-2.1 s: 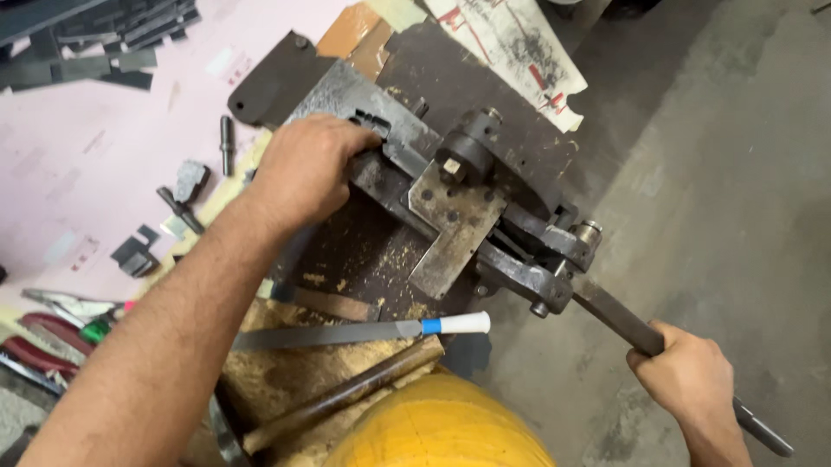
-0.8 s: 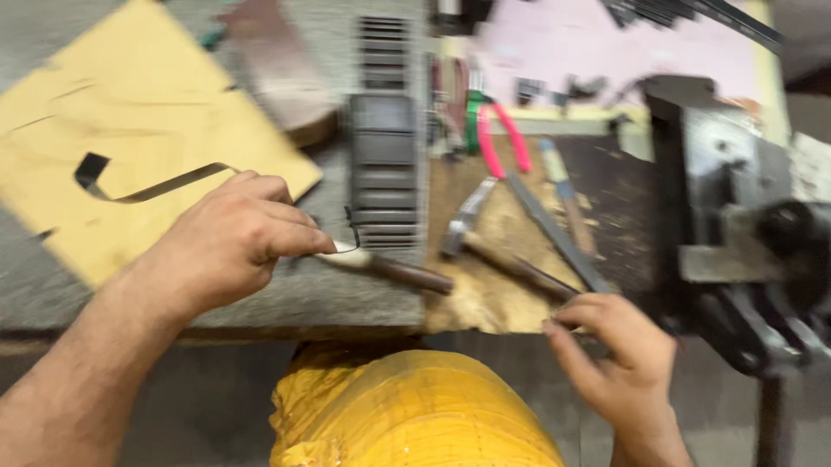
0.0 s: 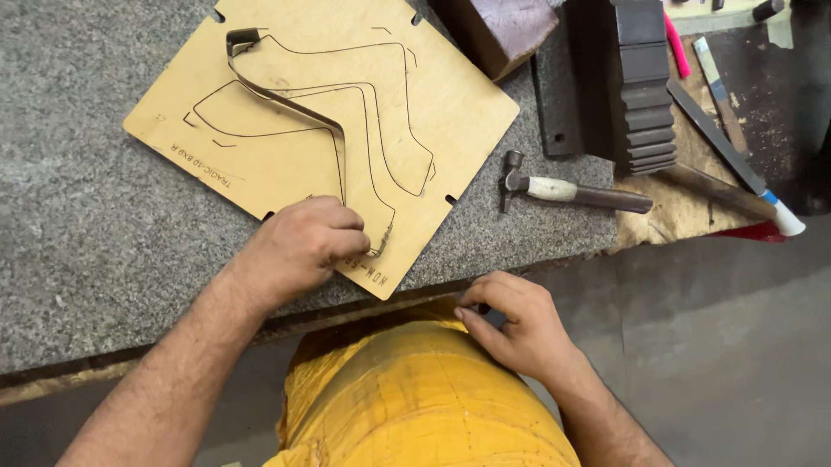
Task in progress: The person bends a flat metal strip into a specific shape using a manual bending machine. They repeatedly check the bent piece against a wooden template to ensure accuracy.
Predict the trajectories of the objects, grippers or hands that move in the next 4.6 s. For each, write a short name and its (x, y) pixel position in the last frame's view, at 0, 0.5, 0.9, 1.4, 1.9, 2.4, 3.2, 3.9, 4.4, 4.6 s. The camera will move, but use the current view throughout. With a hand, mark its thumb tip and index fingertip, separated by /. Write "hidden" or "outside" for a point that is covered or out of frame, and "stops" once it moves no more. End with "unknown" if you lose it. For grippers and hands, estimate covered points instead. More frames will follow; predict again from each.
bent metal strip: (331, 126) (331, 126) (334, 152) (358, 160) (414, 216) (403, 210) (399, 212) (407, 211) (410, 211) (414, 206)
left hand: (344, 253)/(360, 247) (360, 262)/(363, 253) (421, 247)/(415, 241) (379, 190)/(408, 171) (387, 204)/(386, 210) (373, 195)/(374, 201) (374, 198)/(370, 204) (388, 192)/(401, 205) (386, 191)/(401, 206) (392, 196)/(396, 208)
right hand: (461, 312)/(467, 301) (440, 258)/(471, 201) (452, 222)/(461, 152) (466, 202)/(469, 193) (458, 207)/(457, 202) (460, 213)/(462, 203) (461, 213)/(462, 203) (465, 214)/(467, 204) (471, 206)/(478, 194) (438, 228)/(445, 209)

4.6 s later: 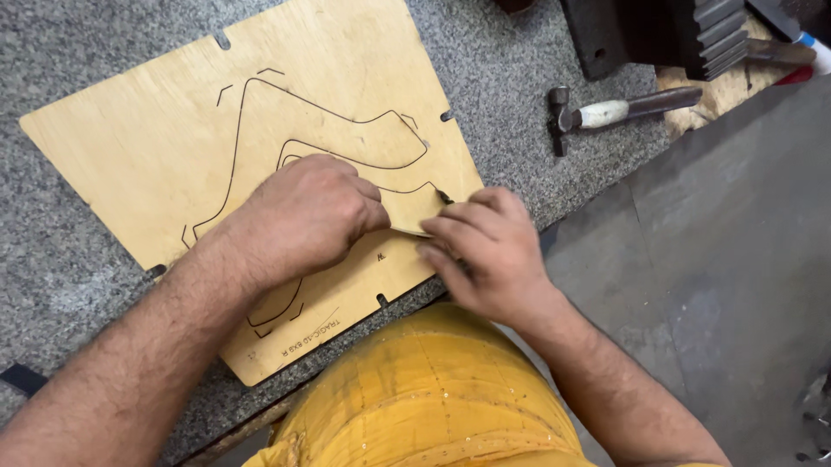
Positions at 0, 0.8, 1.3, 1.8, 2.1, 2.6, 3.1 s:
bent metal strip: (396, 230) (314, 223) (310, 220) (369, 231) (450, 248) (604, 46) outside
small hammer with white-taped handle: (614, 112) (614, 112) (614, 112) (614, 112) (614, 112) (567, 160) (731, 126)
left hand: (369, 224)/(376, 232) (278, 268)/(279, 265) (263, 265)/(271, 256) (349, 265)/(342, 218) (437, 265)/(439, 248) (582, 62)/(586, 57) (586, 7)/(579, 6)
right hand: (428, 248)/(430, 228) (402, 248)/(397, 237) (399, 247)/(395, 237) (459, 252)/(458, 245) (545, 243)/(552, 227) (573, 175)/(597, 140) (737, 164)/(757, 110)

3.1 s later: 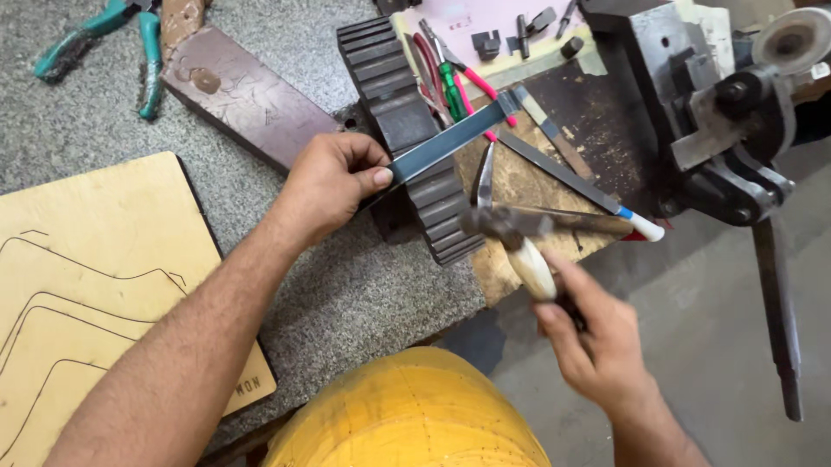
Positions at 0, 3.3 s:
small hammer with white-taped handle: (535, 272) (423, 262)
right hand: (546, 309)/(553, 259) (263, 373)/(256, 362)

